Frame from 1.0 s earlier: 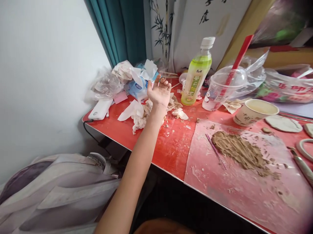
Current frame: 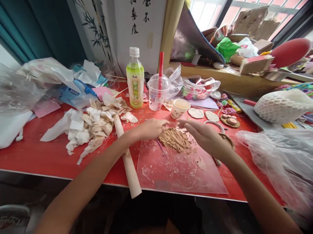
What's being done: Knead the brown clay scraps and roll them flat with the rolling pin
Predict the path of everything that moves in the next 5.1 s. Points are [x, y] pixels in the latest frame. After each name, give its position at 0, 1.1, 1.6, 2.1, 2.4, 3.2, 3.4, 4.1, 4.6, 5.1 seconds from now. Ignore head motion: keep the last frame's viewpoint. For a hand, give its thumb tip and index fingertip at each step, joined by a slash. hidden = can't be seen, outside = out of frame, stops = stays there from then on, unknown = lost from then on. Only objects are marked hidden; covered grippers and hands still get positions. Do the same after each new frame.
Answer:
thin pink sculpting stick: [161, 147] [161, 147] [161, 147] [157, 137] [156, 140] hidden hidden [150, 144] stops
left hand: [166, 127]/[171, 127] [165, 131]/[177, 117] [152, 133]/[166, 145] [151, 132]/[156, 140] [159, 138]/[155, 133] [167, 142]/[159, 132] [167, 140]/[159, 130] [164, 134]/[157, 129] [158, 129]/[158, 129] [152, 128]/[158, 129]
right hand: [184, 128]/[175, 122] [187, 120]/[178, 114] [186, 129]/[177, 123] [188, 129]/[176, 126] [196, 125]/[183, 120] [184, 135]/[171, 133] [181, 131]/[171, 125] [175, 135]/[165, 127] [179, 133]/[169, 125] [191, 131]/[178, 126]

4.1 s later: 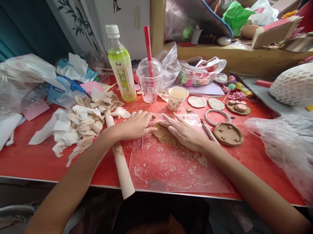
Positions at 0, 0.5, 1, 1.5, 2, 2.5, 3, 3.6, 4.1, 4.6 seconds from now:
left hand: [158, 129]/[152, 123] [151, 123]/[152, 123] [145, 123]/[152, 123] [147, 120]/[152, 121] [146, 122]/[153, 121] [156, 125]/[154, 122] [144, 122]/[153, 117] [146, 122]/[153, 125] [154, 120]/[152, 121] [153, 123]/[153, 124]
right hand: [169, 129]/[159, 120] [173, 127]/[163, 117] [187, 124]/[174, 118] [185, 136]/[173, 128] [186, 133]/[178, 123] [186, 137]/[173, 127] [166, 124]/[158, 118] [180, 123]/[168, 123] [183, 120]/[170, 121] [181, 123]/[170, 114]

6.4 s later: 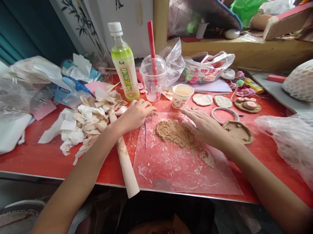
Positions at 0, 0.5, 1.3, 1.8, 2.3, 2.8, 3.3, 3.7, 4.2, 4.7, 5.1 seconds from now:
left hand: [148, 112]/[153, 113] [158, 133]/[168, 121] [160, 126]/[167, 119] [155, 114]/[164, 112] [164, 138]/[170, 119] [167, 137]/[172, 122] [168, 133]/[171, 121] [161, 129]/[170, 118] [160, 125]/[169, 120] [164, 124]/[171, 117] [147, 123]/[165, 122]
right hand: [183, 122]/[181, 110] [179, 129]/[176, 114] [171, 139]/[169, 117] unknown

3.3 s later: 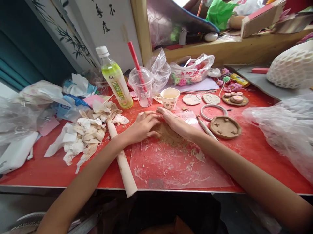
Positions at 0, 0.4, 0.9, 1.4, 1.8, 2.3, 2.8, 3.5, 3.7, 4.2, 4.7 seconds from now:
left hand: [160, 135]/[162, 123] [154, 131]/[161, 121] [152, 128]/[161, 123] [156, 127]/[162, 120] [141, 128]/[157, 125] [143, 128]/[158, 130] [147, 126]/[163, 130] [145, 118]/[161, 118] [148, 123]/[163, 121] [152, 123]/[168, 124] [164, 139]/[172, 119]

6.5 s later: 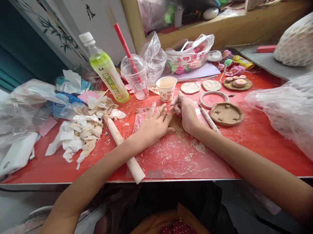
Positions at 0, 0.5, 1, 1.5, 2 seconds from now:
brown clay scraps: [177, 126] [173, 127] [175, 127] [171, 124] [171, 125]
left hand: [173, 128]/[175, 109] [164, 127]/[174, 111] [164, 126]/[176, 111] [157, 125]/[165, 109] [153, 122]/[171, 111]
right hand: [179, 92]/[174, 105] [176, 91]/[173, 106] [176, 93]/[172, 107] [175, 92]/[170, 107] [169, 94]/[168, 109]

